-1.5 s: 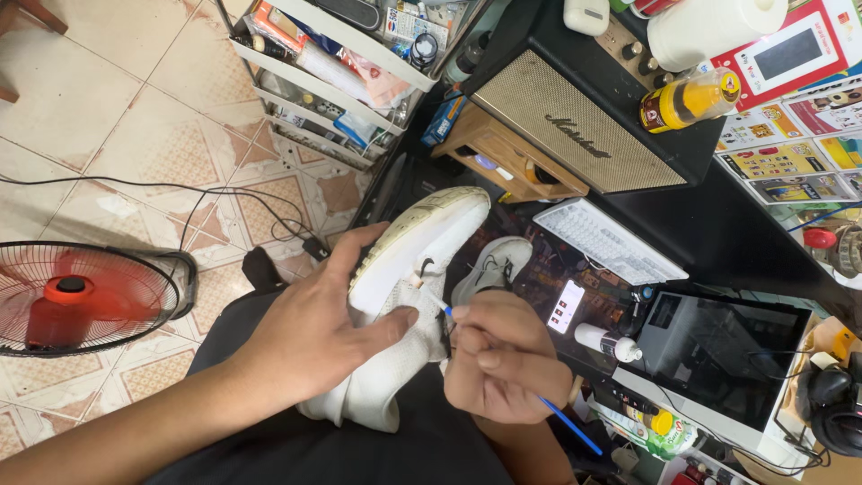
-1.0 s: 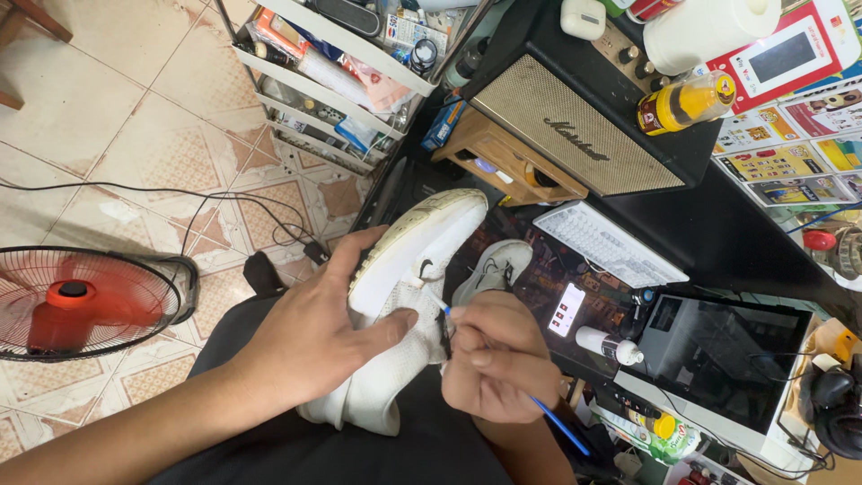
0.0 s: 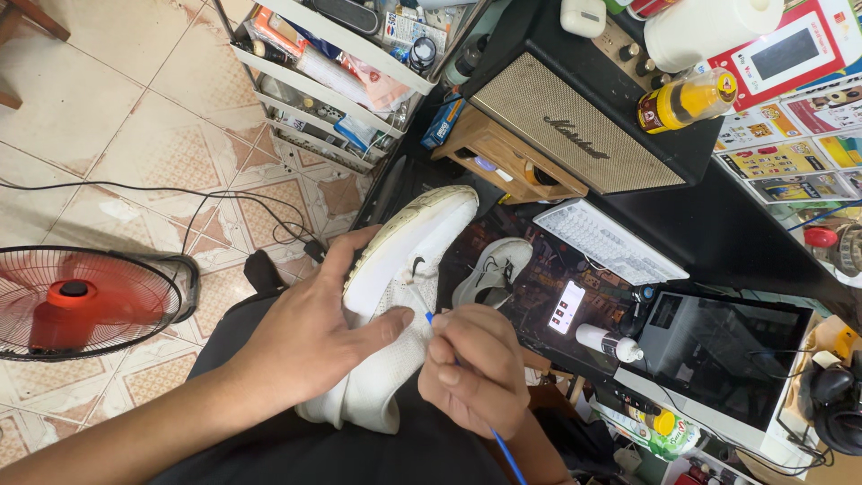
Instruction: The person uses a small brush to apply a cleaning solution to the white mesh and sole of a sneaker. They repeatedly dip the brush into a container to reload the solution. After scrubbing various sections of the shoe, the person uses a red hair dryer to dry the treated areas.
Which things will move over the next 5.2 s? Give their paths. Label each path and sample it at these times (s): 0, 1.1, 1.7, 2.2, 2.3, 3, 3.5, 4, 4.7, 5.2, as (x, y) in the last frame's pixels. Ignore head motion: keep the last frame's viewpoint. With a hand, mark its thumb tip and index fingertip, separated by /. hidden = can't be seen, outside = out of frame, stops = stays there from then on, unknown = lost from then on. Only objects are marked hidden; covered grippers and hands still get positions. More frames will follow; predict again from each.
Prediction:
white Nike sneaker: (388, 304) (309, 264) (197, 251) (220, 250) (233, 248) (322, 275) (347, 285) (346, 290) (336, 293) (336, 298)
small blue-handled brush: (466, 380) (642, 151) outside outside outside (460, 249) (465, 283) (465, 287) (456, 293) (453, 299)
left hand: (410, 317)/(380, 231) (275, 275)/(278, 218) (223, 279)/(225, 213) (226, 284)/(225, 209) (227, 291)/(224, 211) (293, 306)/(298, 222) (322, 323)/(325, 222) (322, 329)/(325, 226) (310, 335)/(316, 229) (313, 341)/(316, 230)
right hand: (427, 336)/(450, 356) (622, 132)/(653, 148) outside outside outside (465, 227)/(482, 233) (454, 259)/(483, 268) (452, 261)/(481, 268) (441, 269)/(467, 274) (437, 273)/(465, 280)

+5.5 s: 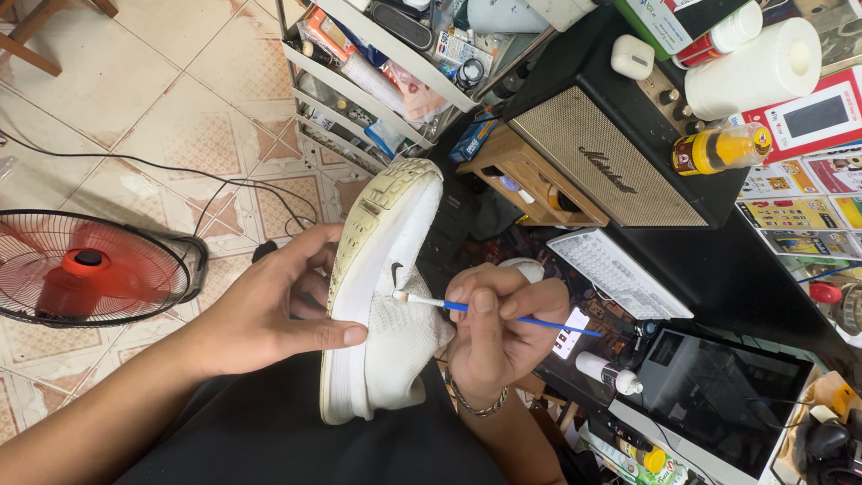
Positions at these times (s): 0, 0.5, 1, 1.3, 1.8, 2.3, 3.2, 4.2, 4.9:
white Nike sneaker: (381, 298) (383, 297) (387, 296) (386, 295) (387, 291) (388, 289) (387, 291) (393, 243) (391, 244)
small blue-handled brush: (498, 314) (509, 316) (513, 317) (515, 313) (514, 311) (513, 314) (513, 324) (471, 363) (469, 378)
left hand: (358, 337)/(366, 231) (360, 337)/(368, 228) (365, 336)/(372, 229) (363, 337)/(370, 226) (367, 332)/(371, 223) (366, 328)/(373, 222) (366, 331)/(371, 226) (419, 296)/(431, 285) (421, 303)/(431, 305)
right hand: (485, 288)/(511, 298) (501, 290)/(529, 300) (505, 288)/(532, 297) (507, 283)/(534, 293) (505, 279)/(533, 291) (505, 282)/(532, 293) (512, 295)/(537, 308) (456, 337)/(488, 338) (450, 352)/(489, 350)

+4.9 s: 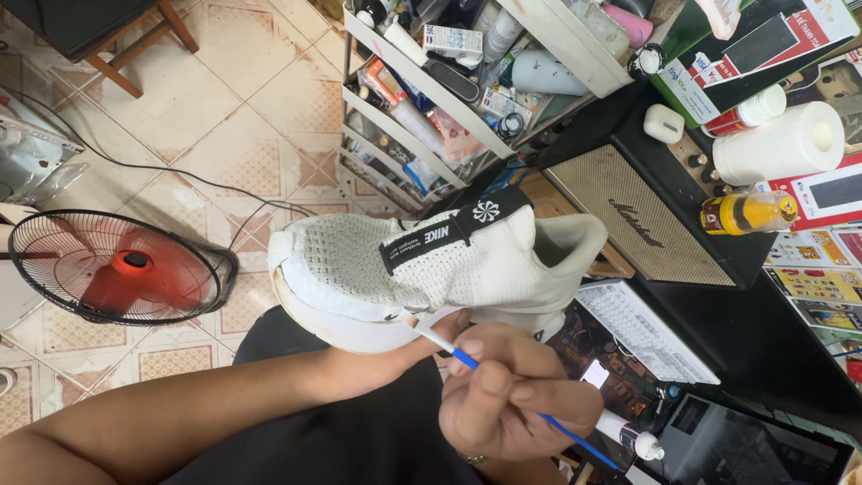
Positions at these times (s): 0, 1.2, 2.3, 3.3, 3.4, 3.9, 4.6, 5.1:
small blue-handled brush: (509, 392) (493, 387) (489, 380) (490, 392) (492, 392) (491, 408) (483, 410) (512, 402)
left hand: (457, 327)/(464, 331) (456, 308)/(465, 303) (460, 306)/(469, 299) (454, 315)/(465, 300) (453, 312)/(463, 302) (451, 322)/(462, 306) stops
right hand: (493, 366)/(529, 368) (472, 357)/(509, 362) (474, 354)/(514, 362) (474, 365)/(513, 375) (481, 366)/(520, 376) (480, 381)/(518, 391) (475, 379)/(518, 391) (496, 364)/(535, 374)

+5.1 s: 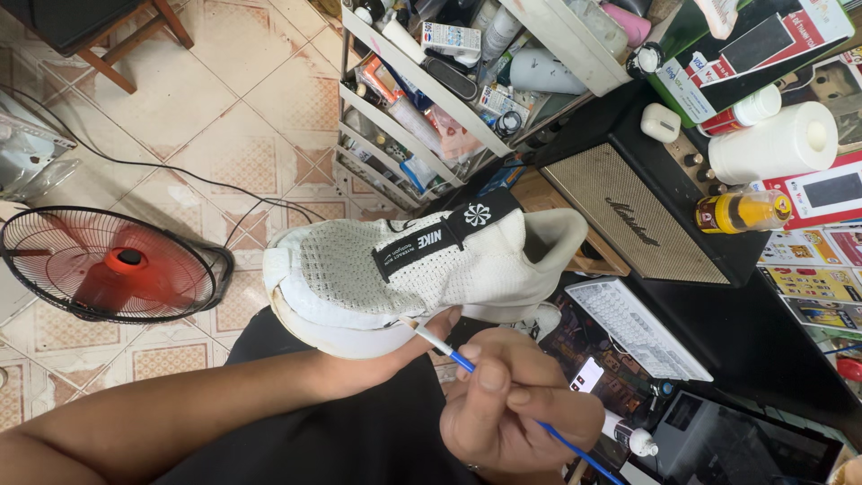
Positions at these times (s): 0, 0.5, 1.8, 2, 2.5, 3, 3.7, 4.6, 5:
white Nike sneaker: (424, 272) (421, 272) (348, 243) (328, 231) (471, 246) (561, 329) (592, 335) (578, 290) (578, 290)
white Nike sneaker: (531, 326) (531, 326) (531, 326) (531, 326) (531, 326) (574, 341) (698, 443) (551, 331) (436, 287)
small blue-handled brush: (512, 399) (490, 417) (558, 386) (565, 342) (497, 327) (543, 382) outside (664, 458) (748, 239)
left hand: (450, 322)/(462, 304) (448, 323)/(460, 308) (356, 293)/(372, 239) (310, 261)/(356, 228) (388, 242)/(429, 258) (464, 335)/(489, 292) (536, 327)/(540, 313) (490, 295)/(488, 278) (387, 303)/(384, 235)
right hand: (496, 361)/(535, 370) (469, 393)/(518, 399) (566, 363)/(577, 365) (586, 367)/(583, 346) (474, 324)/(480, 293) (502, 363)/(527, 359) (586, 450)/(603, 459) outside/(666, 435) (758, 243)/(766, 241)

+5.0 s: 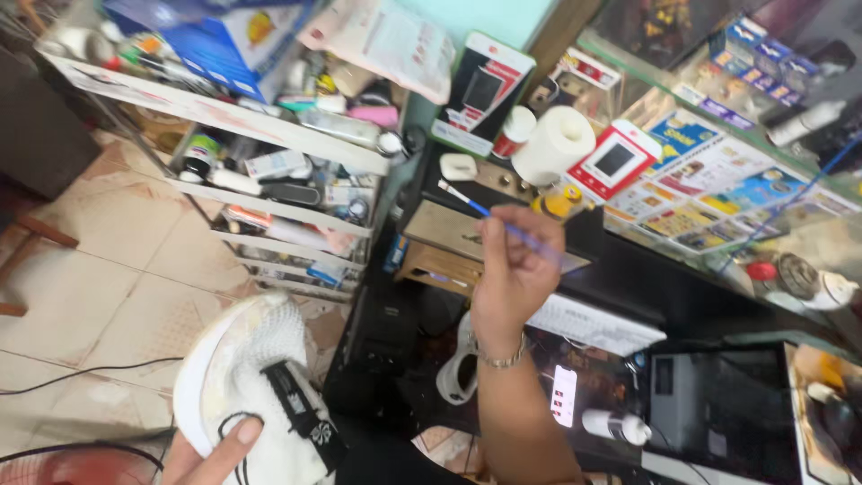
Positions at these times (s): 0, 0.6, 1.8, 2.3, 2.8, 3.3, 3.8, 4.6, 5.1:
white Nike sneaker: (259, 397) (228, 385) (267, 418) (282, 421) (284, 430) (284, 437) (283, 439) (283, 432) (283, 428)
small blue-handled brush: (504, 224) (417, 116) (363, 327) (367, 374) (362, 392) (355, 417) (363, 406) (356, 418) (358, 415)
left hand: (255, 424)/(240, 357) (224, 413)/(212, 363) (276, 400)/(270, 357) (291, 408)/(287, 360) (291, 420)/(285, 366) (292, 428)/(285, 362) (291, 431)/(283, 358) (290, 424)/(284, 360) (291, 420)/(283, 360)
right hand: (509, 224)/(519, 219) (399, 114)/(407, 103) (352, 326)/(374, 312) (333, 368)/(355, 363) (324, 381)/(345, 378) (322, 401)/(342, 398) (325, 391)/(344, 391) (317, 401)/(336, 403) (317, 401)/(338, 400)

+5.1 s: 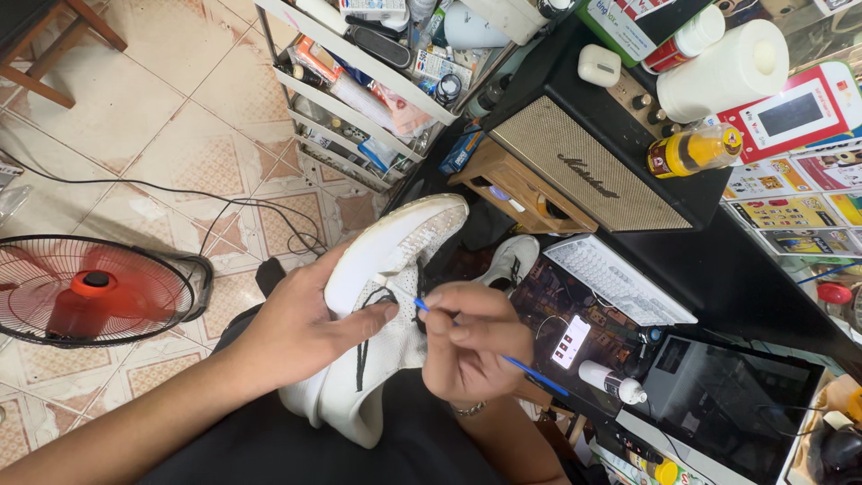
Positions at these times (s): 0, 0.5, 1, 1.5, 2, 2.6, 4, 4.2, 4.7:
white Nike sneaker: (370, 318) (368, 317) (367, 317) (367, 320) (367, 326) (368, 328) (375, 336) stops
small blue-handled brush: (480, 341) (483, 333) (487, 338) (479, 345) (483, 367) (496, 374) (514, 370) (514, 367) (500, 387)
left hand: (387, 316)/(386, 252) (386, 313)/(391, 257) (386, 314)/(392, 256) (385, 319)/(390, 257) (386, 324)/(391, 258) (387, 329)/(390, 264) (381, 338)/(387, 245) (383, 337)/(390, 238) (386, 337)/(392, 236)
right hand: (433, 310)/(465, 319) (438, 304)/(471, 314) (436, 311)/(470, 324) (432, 313)/(462, 325) (434, 331)/(467, 346) (447, 335)/(477, 350) (461, 330)/(498, 350) (460, 326)/(498, 341) (456, 347)/(492, 355)

